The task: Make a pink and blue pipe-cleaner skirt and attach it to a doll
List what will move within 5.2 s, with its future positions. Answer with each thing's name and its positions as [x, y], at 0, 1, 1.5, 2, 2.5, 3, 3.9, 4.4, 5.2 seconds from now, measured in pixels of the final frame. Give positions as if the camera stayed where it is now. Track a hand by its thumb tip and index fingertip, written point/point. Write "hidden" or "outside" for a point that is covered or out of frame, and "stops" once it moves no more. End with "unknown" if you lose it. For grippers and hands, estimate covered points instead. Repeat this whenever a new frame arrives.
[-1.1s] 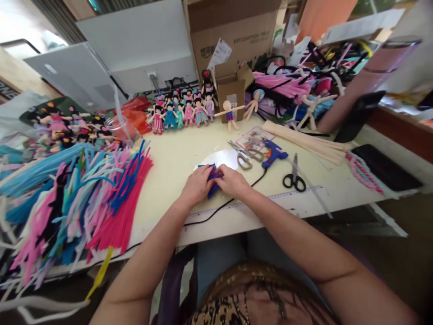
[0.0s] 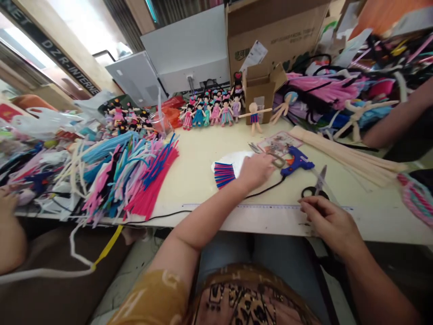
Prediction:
pink and blue striped pipe-cleaner skirt: [224, 174] [224, 165] [239, 142] [236, 149] [232, 148] [231, 153] [232, 154] [231, 156] [233, 158]
bald doll with pink and blue top: [254, 116] [254, 116] [237, 119] [226, 133] [223, 135] [228, 140] [230, 141] stops
left hand: [271, 167]/[269, 163] [223, 170]/[225, 170] [222, 134]/[221, 130] [221, 138]/[219, 140] [219, 141]/[217, 143] [223, 143]/[222, 144] [224, 145]/[221, 147] [225, 147]/[226, 145] [226, 148]/[229, 145]

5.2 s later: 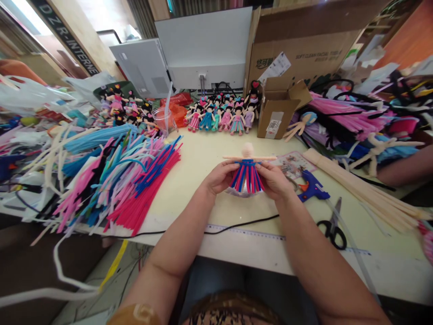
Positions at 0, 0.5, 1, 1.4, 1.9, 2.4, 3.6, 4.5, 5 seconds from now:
pink and blue striped pipe-cleaner skirt: [247, 176] [246, 178] [246, 179] [246, 178] [246, 177] [245, 176] [257, 170] [244, 173] [233, 164]
bald doll with pink and blue top: [248, 161] [248, 163] [248, 164] [247, 163] [247, 162] [246, 162] [268, 130] stops
left hand: [242, 166]/[245, 161] [243, 167]/[245, 163] [243, 168]/[245, 164] [242, 167]/[244, 164] [241, 165]/[244, 162] [241, 166]/[242, 162] [270, 124]/[265, 127] [245, 173]/[245, 170] [233, 168]/[236, 160]
right hand: [254, 166]/[251, 163] [252, 167]/[252, 167] [251, 168]/[250, 168] [254, 167]/[251, 165] [253, 166]/[251, 165] [253, 166]/[253, 165] [260, 161]/[263, 163] [262, 155]/[255, 158] [318, 209]/[312, 206]

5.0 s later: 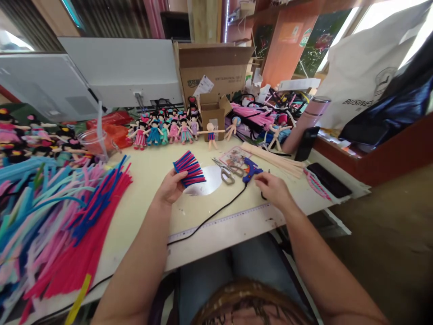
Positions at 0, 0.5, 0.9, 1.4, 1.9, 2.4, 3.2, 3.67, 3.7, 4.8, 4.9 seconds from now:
pink and blue striped pipe-cleaner skirt: [189, 169] [188, 171] [182, 169] [180, 166] [190, 168] [168, 162] stops
grey-handled scissors: [227, 169] [225, 170] [226, 165] [209, 164] [207, 170] [207, 176] [205, 179] stops
left hand: [190, 172]/[191, 164] [188, 173]/[189, 166] [184, 172]/[182, 163] [182, 168]/[180, 161] [194, 173]/[195, 168] [175, 166]/[172, 162] [178, 166]/[176, 163] [180, 167]/[179, 165] stops
right hand: [256, 181]/[253, 181] [232, 177]/[231, 169] [224, 172]/[225, 164] [198, 170]/[200, 164] [199, 174]/[200, 166] [199, 184]/[198, 176] [195, 188]/[196, 180] stops

